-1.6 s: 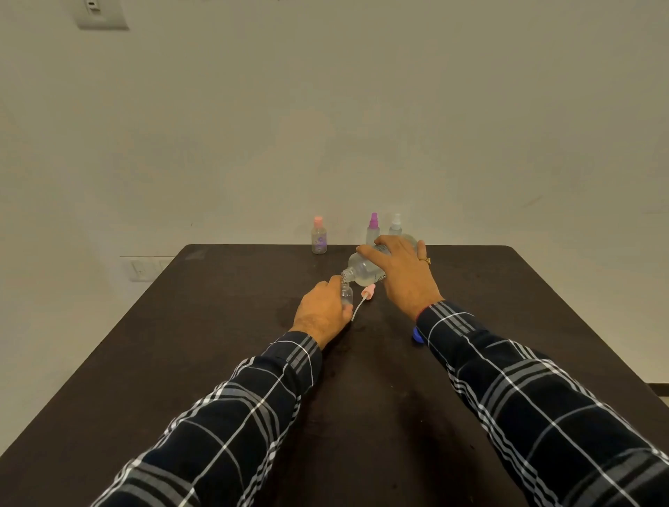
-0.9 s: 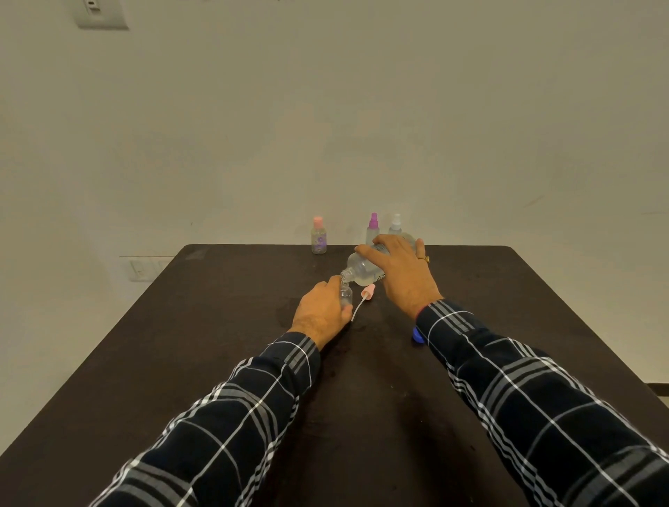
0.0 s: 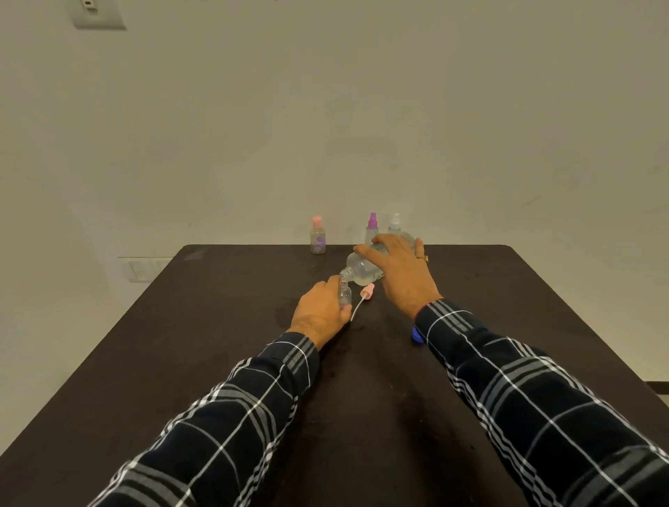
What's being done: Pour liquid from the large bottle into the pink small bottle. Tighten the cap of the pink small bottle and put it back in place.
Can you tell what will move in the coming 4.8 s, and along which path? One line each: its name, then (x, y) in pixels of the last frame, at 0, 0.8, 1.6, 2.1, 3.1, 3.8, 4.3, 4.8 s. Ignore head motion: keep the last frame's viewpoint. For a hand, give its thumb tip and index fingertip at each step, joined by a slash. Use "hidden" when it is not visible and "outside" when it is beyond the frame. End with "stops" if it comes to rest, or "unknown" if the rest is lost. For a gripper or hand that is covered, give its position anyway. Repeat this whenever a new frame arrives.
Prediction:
large clear bottle with blue label: (380, 259) (381, 258) (380, 258) (380, 259) (380, 258) (380, 258) (397, 266) (413, 268)
right hand: (387, 275)/(360, 246) (386, 275)/(360, 247) (387, 275)/(360, 247) (386, 276)/(358, 248) (385, 273)/(359, 246) (386, 272)/(359, 247) (386, 283)/(401, 247) (406, 272)/(445, 255)

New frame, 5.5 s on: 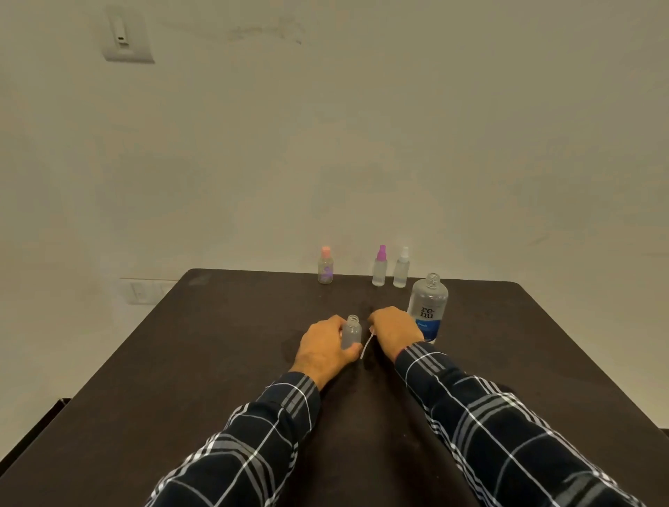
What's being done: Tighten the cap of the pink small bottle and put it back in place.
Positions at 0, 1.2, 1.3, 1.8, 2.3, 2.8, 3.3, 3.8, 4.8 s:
pink spray cap with tube: (373, 329) (379, 286) (378, 284) (346, 322) stops
right hand: (375, 328)/(374, 319) (378, 290)/(375, 277) (379, 287)/(377, 274) (352, 320)/(340, 310) (349, 316)/(339, 316) (340, 323)/(332, 305) (340, 325)/(338, 316) (340, 325)/(345, 317) (413, 298)/(469, 290)

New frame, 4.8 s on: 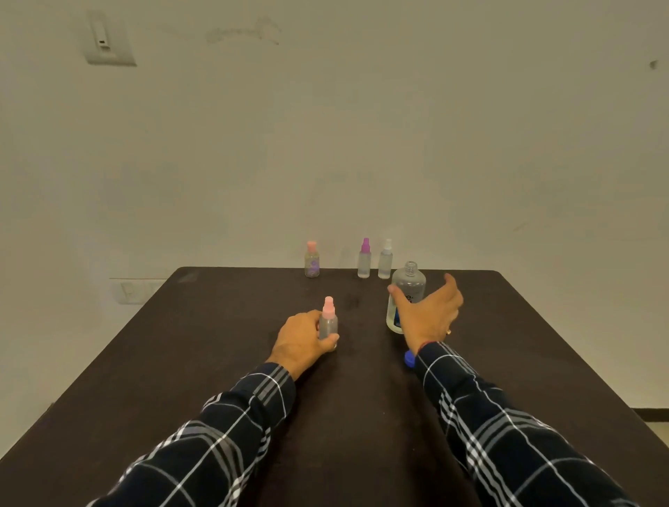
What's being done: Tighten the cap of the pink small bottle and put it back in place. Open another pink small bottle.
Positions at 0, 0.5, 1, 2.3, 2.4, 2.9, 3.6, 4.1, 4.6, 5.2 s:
small clear spray bottle: (328, 328) (335, 275) (346, 261) stops
pink spray cap with tube: (328, 307) (336, 255) (347, 240) stops
small clear bottle with purple label: (311, 264) (311, 264) (311, 264) (323, 306) (322, 318) (319, 328) stops
pink screw cap: (311, 246) (311, 246) (311, 246) (321, 285) (321, 296) (318, 304) stops
left hand: (337, 337)/(324, 317) (342, 279)/(332, 273) (350, 263)/(340, 252) (331, 304)/(320, 292) (331, 318)/(319, 303) (327, 331)/(315, 317) stops
right hand: (392, 286)/(446, 277) (387, 292)/(410, 276) (388, 292)/(415, 276) (385, 294)/(410, 279) (381, 297)/(419, 277) (325, 310)/(332, 304) (306, 312)/(328, 300) (309, 306)/(322, 301) (310, 310)/(323, 294) (311, 316)/(319, 296)

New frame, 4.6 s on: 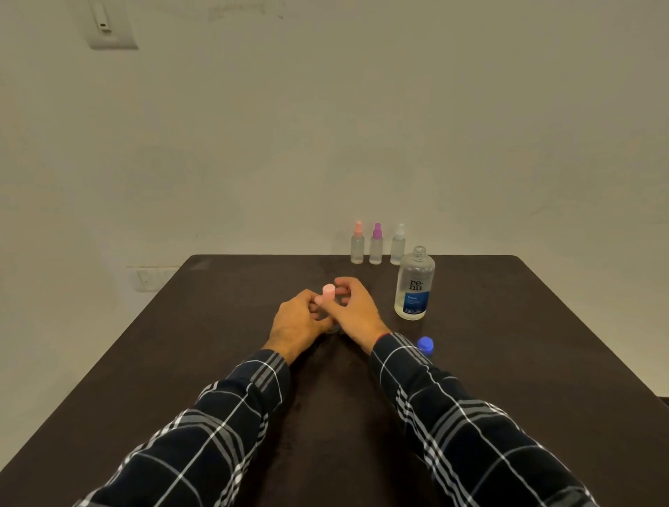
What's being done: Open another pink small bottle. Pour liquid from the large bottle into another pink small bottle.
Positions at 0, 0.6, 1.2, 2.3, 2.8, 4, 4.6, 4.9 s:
large clear bottle with blue label: (414, 284) (414, 284) (414, 284) (414, 284) (378, 286) (369, 281) (369, 276) (369, 275)
pink screw cap: (328, 292) (328, 291) (330, 277) (351, 322) stops
right hand: (319, 296)/(332, 281) (321, 302)/(329, 282) (331, 282)/(332, 273) (403, 287)/(448, 269) (372, 304)/(372, 264) (375, 294)/(354, 262) (372, 286)/(351, 257) (371, 285)/(351, 257)

